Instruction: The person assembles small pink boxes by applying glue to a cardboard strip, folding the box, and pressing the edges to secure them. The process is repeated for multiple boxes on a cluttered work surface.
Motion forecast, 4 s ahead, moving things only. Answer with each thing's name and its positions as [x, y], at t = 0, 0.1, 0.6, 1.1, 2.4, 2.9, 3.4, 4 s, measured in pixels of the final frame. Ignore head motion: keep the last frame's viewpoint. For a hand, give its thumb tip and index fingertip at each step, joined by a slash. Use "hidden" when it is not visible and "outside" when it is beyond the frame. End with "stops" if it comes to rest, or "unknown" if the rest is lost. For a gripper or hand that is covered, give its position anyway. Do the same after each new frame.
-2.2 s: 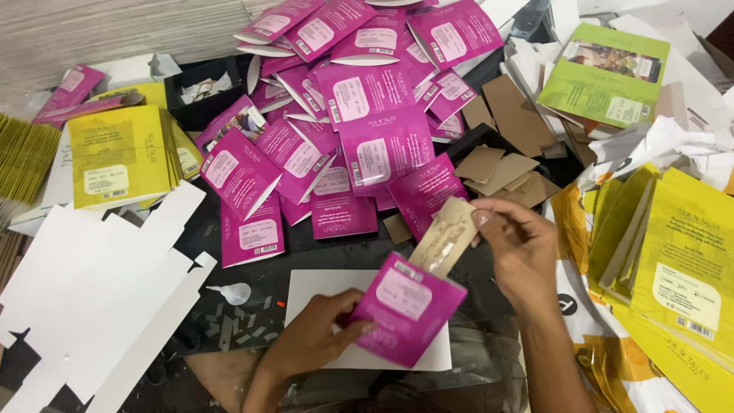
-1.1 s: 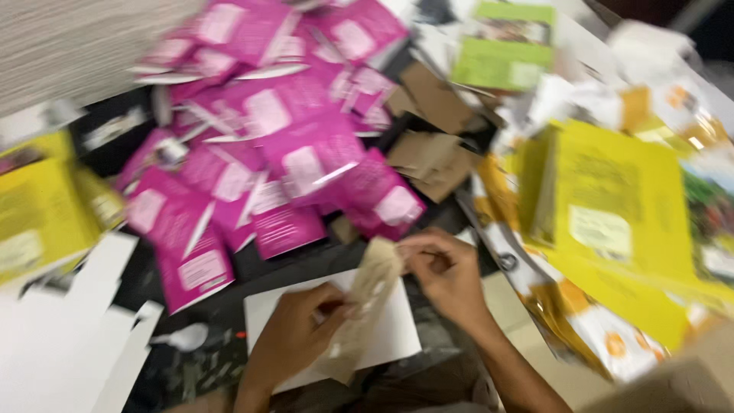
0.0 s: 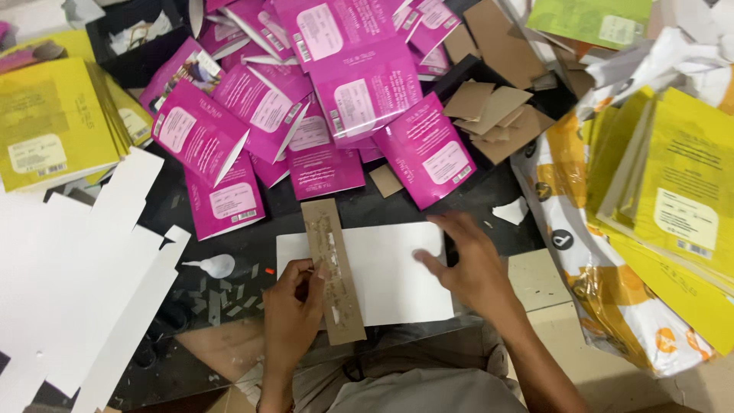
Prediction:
brown cardboard strip: [333, 271] [334, 273] [338, 273] [377, 275] [387, 274] stops
small white glue bottle: [218, 265] [218, 265] [218, 265] [218, 265] [218, 265] [218, 274] [333, 309] [341, 310]
pink box sleeve with white inside: [369, 275] [367, 279] [359, 275] [342, 273] [350, 275] stops
left hand: [324, 271]/[322, 274] [322, 272]/[321, 273] [320, 270]/[319, 270] [363, 271]/[358, 248] [307, 284]/[290, 280] [221, 268]/[220, 254] [354, 309]/[347, 291] [361, 304]/[354, 295]
right hand: [417, 254]/[428, 217] [423, 245]/[433, 224] [433, 269]/[427, 227] [387, 252]/[383, 212] [403, 284]/[389, 237] [404, 285]/[394, 262] [406, 304]/[396, 266] [405, 300]/[396, 268]

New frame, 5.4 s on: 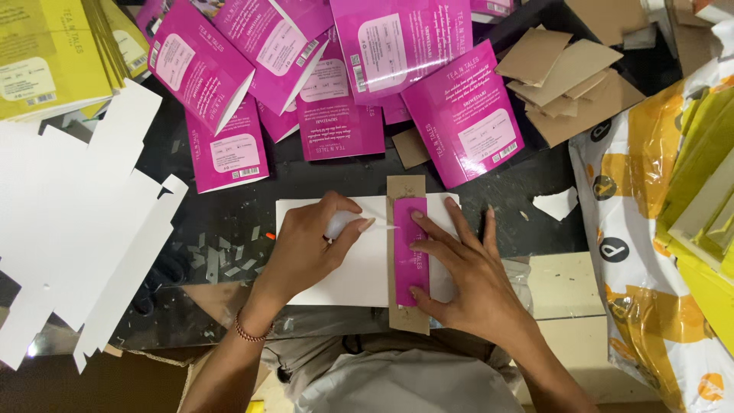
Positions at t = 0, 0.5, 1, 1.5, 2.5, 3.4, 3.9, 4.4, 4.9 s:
small white glue bottle: [346, 225] [310, 196] [222, 240] stops
pink box sleeve with white inside: [362, 252] [353, 255] [339, 257] [343, 255] [343, 254] [378, 254] stops
left hand: [367, 225]/[354, 215] [315, 203]/[320, 189] [222, 244]/[217, 229] [268, 278]/[260, 268] [284, 277]/[276, 285] [377, 280]/[393, 235] [389, 278]/[394, 236] [384, 280]/[392, 234] [385, 279]/[387, 232]
right hand: [411, 292]/[410, 251] [410, 293]/[407, 255] [397, 297]/[394, 254] [409, 285]/[395, 256] [425, 287]/[399, 256] [414, 286]/[404, 249] [411, 278]/[409, 253] stops

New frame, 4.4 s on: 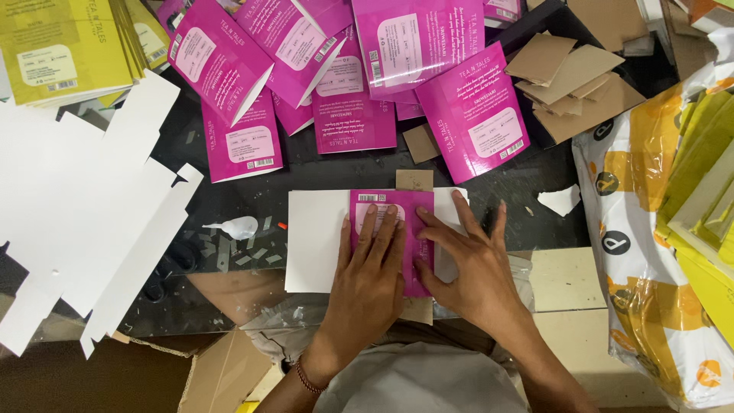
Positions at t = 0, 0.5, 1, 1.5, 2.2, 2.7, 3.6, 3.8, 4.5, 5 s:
left hand: [396, 267]/[406, 223] [398, 266]/[401, 220] [412, 236]/[416, 198] [399, 237]/[413, 197] [398, 240]/[410, 198] [399, 239]/[412, 198] [411, 250]/[406, 206] [410, 263]/[405, 216] [418, 298]/[410, 244] [423, 299]/[413, 243]

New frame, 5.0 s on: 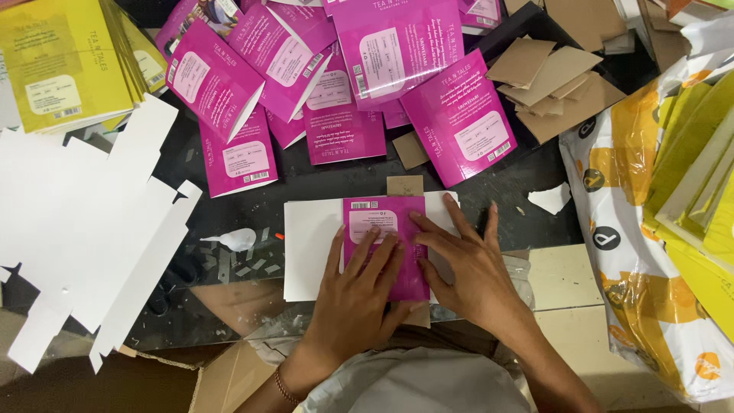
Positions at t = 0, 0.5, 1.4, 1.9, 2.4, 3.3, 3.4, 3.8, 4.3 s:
brown cardboard strip: [408, 251] [408, 251] [408, 251] [408, 251] [408, 251] [422, 257] [422, 246] [393, 270] [392, 280]
pink box sleeve with white inside: [385, 249] [385, 251] [385, 251] [383, 249] [385, 249] [403, 255] [398, 247] [345, 184] outside
left hand: [416, 302]/[404, 247] [427, 258]/[398, 212] [417, 237]/[398, 208] [412, 300]/[401, 257] [391, 342]/[390, 311] [393, 253]/[372, 244] [386, 249]/[376, 234] [320, 194]/[324, 189] outside
right hand: [424, 263]/[412, 245] [427, 265]/[414, 247] [422, 261]/[410, 230] [425, 263]/[414, 232] [419, 264]/[416, 235] [413, 331]/[419, 324] [415, 321]/[431, 318] [414, 336]/[428, 359] [425, 343]/[408, 332]

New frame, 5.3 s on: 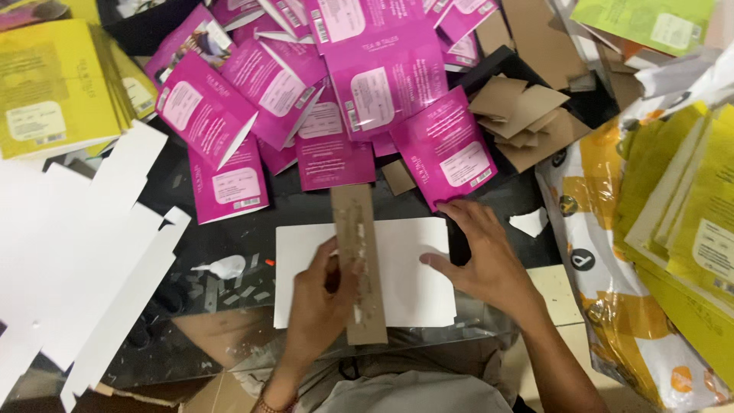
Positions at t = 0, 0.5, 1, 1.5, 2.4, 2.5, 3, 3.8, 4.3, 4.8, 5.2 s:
brown cardboard strip: [360, 264] [362, 266] [363, 268] [362, 268] [362, 268] [362, 268] [363, 268] [364, 266] [366, 267] [387, 267] [397, 267]
left hand: [356, 266]/[354, 240] [360, 269]/[342, 225] [357, 268]/[341, 224] [356, 268]/[341, 224] [356, 269]/[340, 225] [356, 270]/[339, 225] [354, 272]/[339, 226] [354, 271]/[337, 229] [360, 273]/[343, 232] [382, 266]/[365, 227] [390, 269]/[375, 230]
right hand: [423, 259]/[435, 205] [420, 258]/[431, 214] [421, 261]/[431, 217] [430, 252]/[447, 203] [437, 256]/[454, 282] [443, 256]/[448, 277] [451, 268]/[443, 258] [439, 268]/[428, 221] [442, 261]/[432, 221] [449, 259]/[439, 221] [427, 264]/[424, 221]

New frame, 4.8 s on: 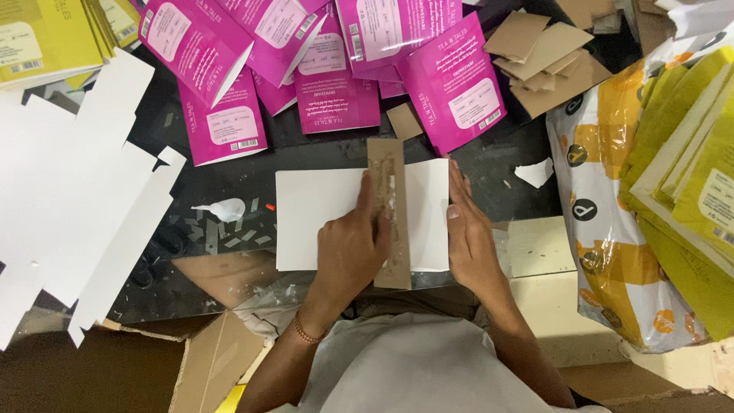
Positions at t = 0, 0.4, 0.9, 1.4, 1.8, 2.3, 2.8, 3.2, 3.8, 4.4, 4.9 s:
small white glue bottle: [227, 209] [227, 209] [227, 209] [227, 209] [227, 209] [320, 254] [339, 249] [344, 247] [345, 246] [343, 230] [343, 192]
pink box sleeve with white inside: [362, 219] [358, 219] [353, 219] [346, 218] [349, 218] stops
left hand: [385, 211]/[368, 170] [392, 214]/[379, 174] [376, 227]/[393, 204] [383, 237]/[390, 219] [267, 210]/[197, 189] [337, 263]/[327, 240] [358, 246]/[354, 236] [363, 244]/[359, 237] [364, 244]/[360, 237] [362, 227]/[358, 220] [363, 189]/[358, 183]
right hand: [454, 204]/[445, 165] [431, 209]/[430, 165] [395, 211]/[398, 173] [407, 238]/[394, 195] [404, 236]/[399, 204] [410, 253]/[402, 222] [408, 253]/[406, 224] [409, 254]/[407, 224] [409, 252]/[405, 223] [411, 256]/[407, 222] [411, 253]/[406, 217]

